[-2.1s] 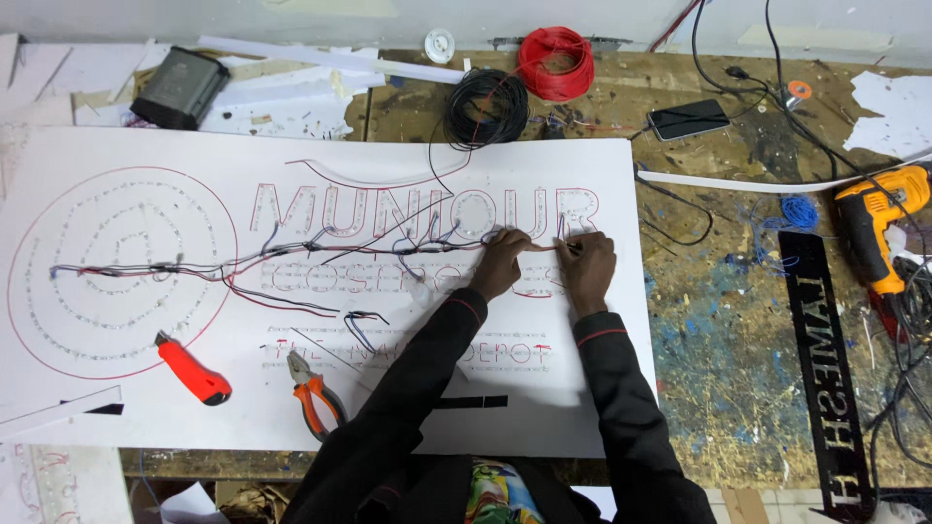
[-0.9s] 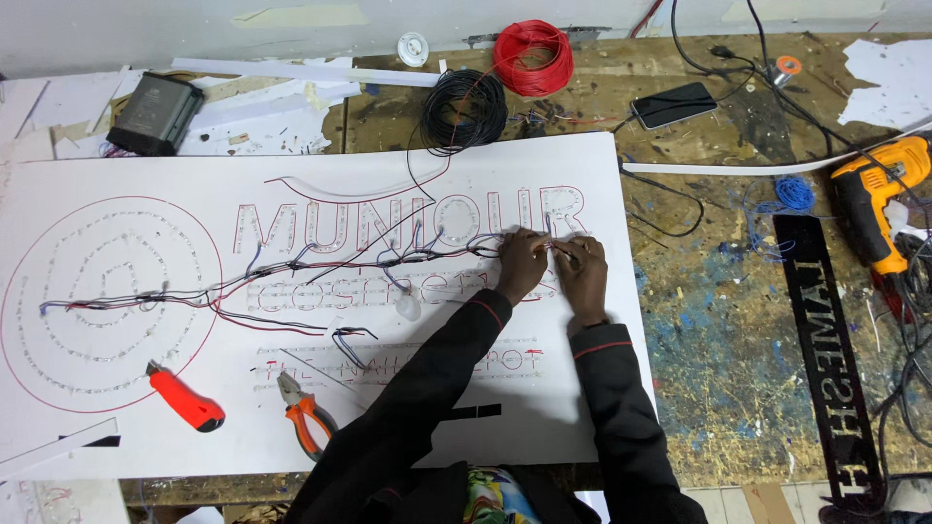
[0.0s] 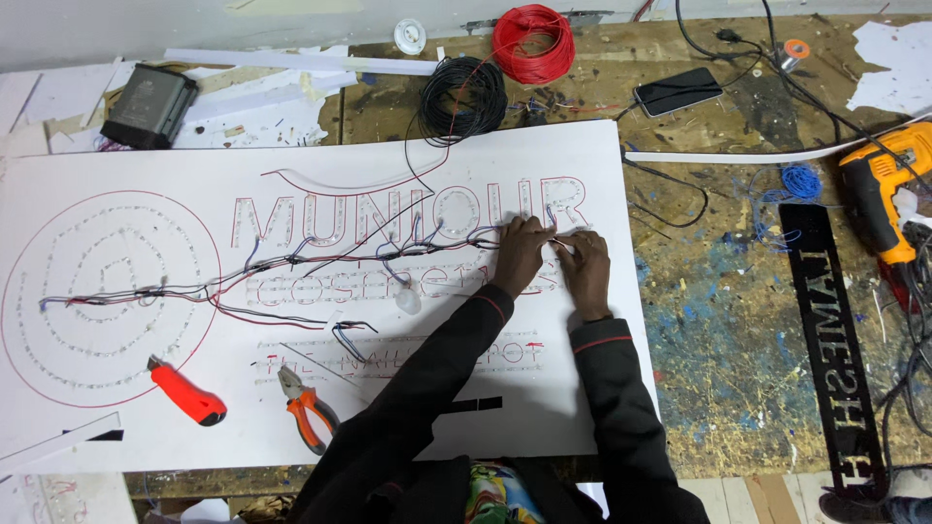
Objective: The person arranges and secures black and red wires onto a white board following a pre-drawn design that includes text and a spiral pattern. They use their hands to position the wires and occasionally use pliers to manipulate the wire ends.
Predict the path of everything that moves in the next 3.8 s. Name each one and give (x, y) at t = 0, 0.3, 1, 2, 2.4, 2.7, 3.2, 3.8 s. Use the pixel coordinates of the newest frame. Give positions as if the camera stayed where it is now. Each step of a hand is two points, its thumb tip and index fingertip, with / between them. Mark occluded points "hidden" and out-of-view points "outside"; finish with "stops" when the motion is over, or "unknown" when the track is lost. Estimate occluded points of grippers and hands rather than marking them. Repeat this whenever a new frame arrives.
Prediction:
small translucent glue bottle: (408, 300) (408, 300) (408, 300) (408, 300) (408, 300) (408, 300) (551, 233) (580, 231)
left hand: (555, 237)/(566, 231) (562, 237)/(557, 221) (405, 363)/(408, 349) (453, 365)/(448, 364) (402, 366)/(406, 353) (381, 344)/(381, 338) (503, 256)/(496, 240) (541, 231)/(538, 223)
right hand: (552, 246)/(554, 238) (554, 241)/(555, 238) (548, 242)/(564, 242) (445, 362)/(454, 365) (448, 359)/(442, 363) (402, 330)/(416, 287) (554, 236)/(554, 232) (570, 227)/(578, 234)

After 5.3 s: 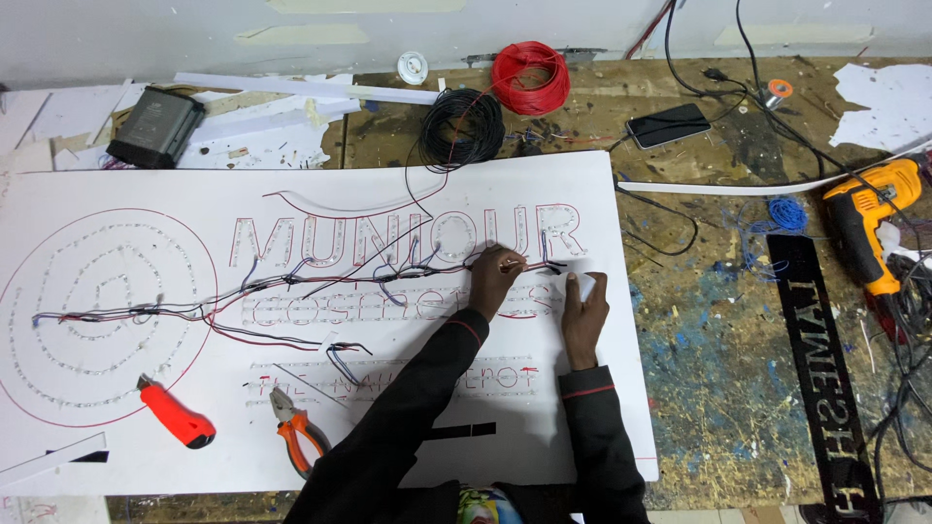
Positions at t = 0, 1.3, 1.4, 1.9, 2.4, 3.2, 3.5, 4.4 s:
small translucent glue bottle: (582, 284) (601, 279) stops
left hand: (537, 266)/(535, 260) (543, 253)/(542, 243) (547, 253)/(544, 244) (532, 263)/(530, 256) (533, 261)/(531, 255) (532, 275)/(534, 269) (531, 278)/(533, 269) (528, 289)/(534, 267)
right hand: (573, 277)/(578, 285) (531, 283)/(542, 270) (534, 279)/(539, 268) (550, 270)/(551, 266) (539, 274)/(542, 269) (531, 282)/(530, 276) (531, 278)/(531, 276) (540, 276)/(536, 268)

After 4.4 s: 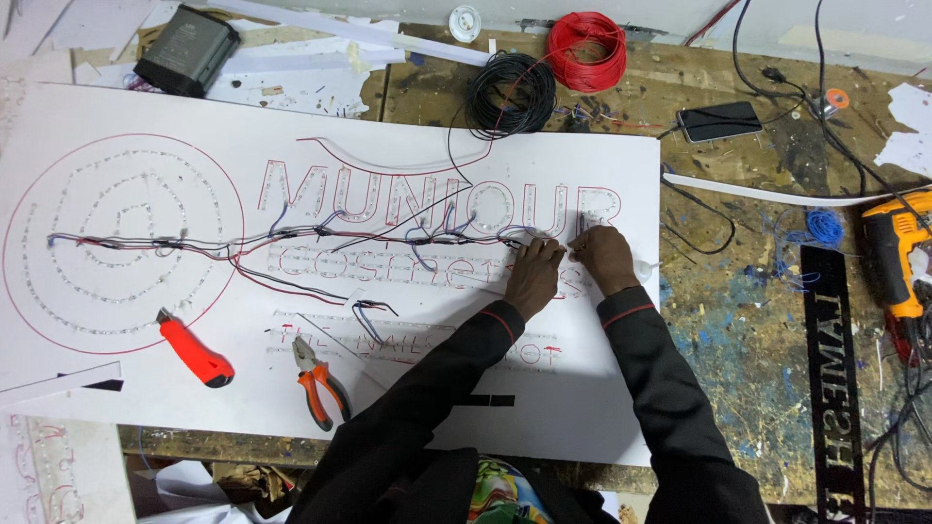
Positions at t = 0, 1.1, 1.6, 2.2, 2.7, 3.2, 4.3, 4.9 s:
small translucent glue bottle: (641, 269) (641, 269) (641, 269) (641, 269) (641, 269) (641, 269) (646, 271) (625, 286)
black and red wire bundle: (332, 233) (338, 232) (338, 230) (336, 230) (336, 228) (340, 233) (355, 228) (353, 231)
left hand: (564, 269)/(573, 248) (542, 242)/(532, 227) (540, 245)/(531, 227) (542, 238)/(535, 235) (545, 247)/(536, 236) (537, 250)/(534, 235) (588, 258)/(582, 258) (584, 246)/(582, 249)
right hand: (573, 258)/(569, 249) (570, 257)/(578, 252) (574, 257)/(581, 258) (574, 255)/(570, 249) (573, 258)/(570, 248) (577, 259)/(572, 249) (618, 281)/(662, 266) (606, 280)/(616, 284)

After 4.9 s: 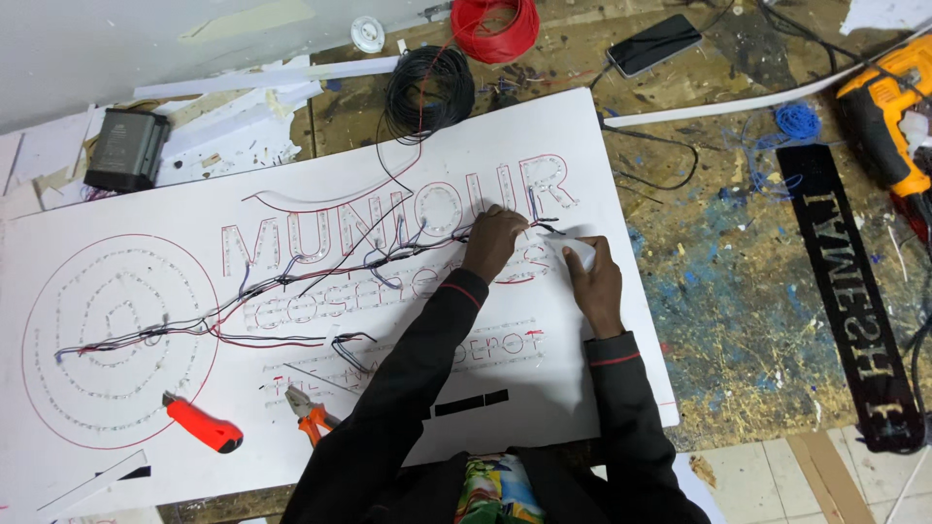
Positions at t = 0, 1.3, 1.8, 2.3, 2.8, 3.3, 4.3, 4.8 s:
small translucent glue bottle: (581, 253) (582, 244) (577, 252) (605, 252) (594, 229) stops
black and red wire bundle: (303, 277) (291, 280) (293, 278) (292, 276) (292, 277) (285, 287) stops
left hand: (535, 224)/(536, 227) (539, 222)/(538, 223) (538, 228)/(535, 227) (541, 230)/(527, 228) (534, 232)/(526, 231) (531, 233)/(529, 235) (491, 312)/(493, 308) (423, 255)/(424, 254)
right hand: (564, 252)/(578, 252) (569, 235)/(570, 235) (578, 242)/(581, 243) (601, 245)/(612, 238) (579, 236)/(607, 212) (538, 252)/(542, 251) (537, 253)/(534, 251) (525, 254)/(531, 251)

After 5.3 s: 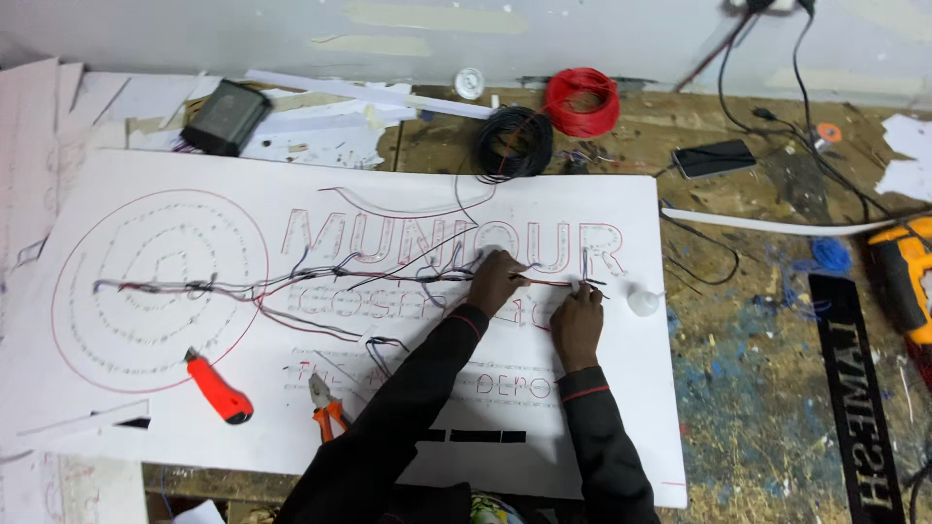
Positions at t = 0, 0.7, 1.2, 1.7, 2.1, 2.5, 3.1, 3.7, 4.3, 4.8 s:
long thin white strip: (344, 373) (344, 373) (344, 373) (344, 373) (344, 373) (366, 383) (422, 375) (390, 385) hidden hidden
small white tab: hidden hidden hidden hidden hidden hidden hidden (454, 367) (517, 330) (544, 304)
left hand: (545, 286)/(540, 270) (530, 273)/(525, 274) (536, 276)/(531, 277) (498, 321)/(502, 313) (419, 394)/(425, 381) (414, 398)/(409, 400) (456, 376)/(453, 383) (452, 371)/(452, 377) (499, 308)/(497, 304) (538, 270)/(534, 267)
right hand: (563, 316)/(570, 308) (563, 326)/(572, 303) (579, 307)/(575, 296) (526, 353)/(519, 346) (452, 396)/(450, 394) (433, 401)/(431, 392) (457, 380)/(459, 380) (459, 376)/(458, 375) (525, 347)/(522, 336) (548, 317)/(550, 317)

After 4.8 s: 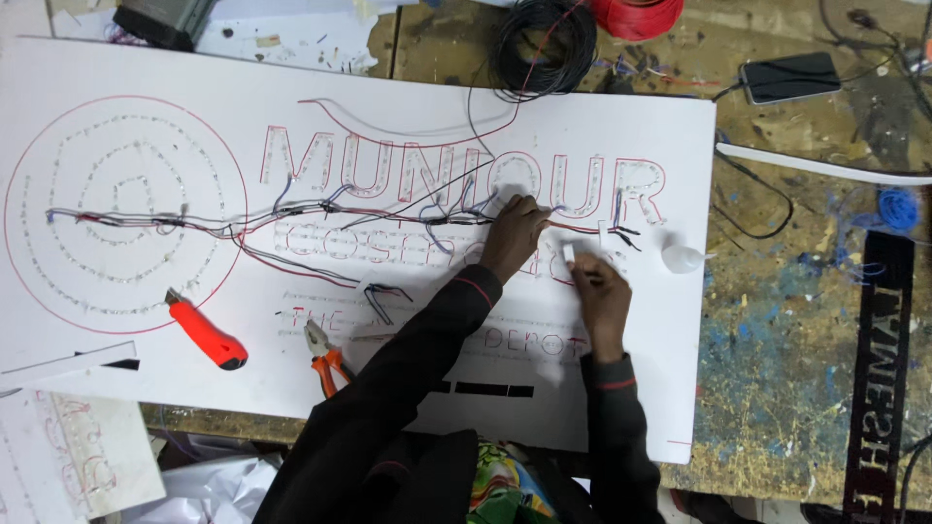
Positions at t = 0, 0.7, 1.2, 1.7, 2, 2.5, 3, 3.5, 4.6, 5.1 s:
small translucent glue bottle: (680, 258) (680, 258) (680, 258) (680, 258) (680, 258) (680, 258) (680, 258) (680, 258) (575, 242) (551, 236)
small white tab: (568, 253) (551, 218) hidden hidden hidden hidden hidden hidden hidden hidden
left hand: (567, 220)/(563, 215) (530, 219)/(533, 203) (543, 218)/(540, 218) (541, 218)/(542, 195) (506, 221)/(512, 203) (521, 220)/(518, 222) (515, 217)/(515, 221) (507, 218)/(507, 219) (507, 233)/(494, 216) (507, 234)/(494, 217)
right hand: (571, 270)/(573, 268) (555, 226)/(548, 211) (566, 271)/(567, 265) (531, 225)/(524, 221) (530, 226)/(524, 223) (528, 227)/(525, 222) (531, 231)/(526, 224) (636, 277)/(668, 290) (556, 246)/(583, 233) (530, 231)/(548, 235)

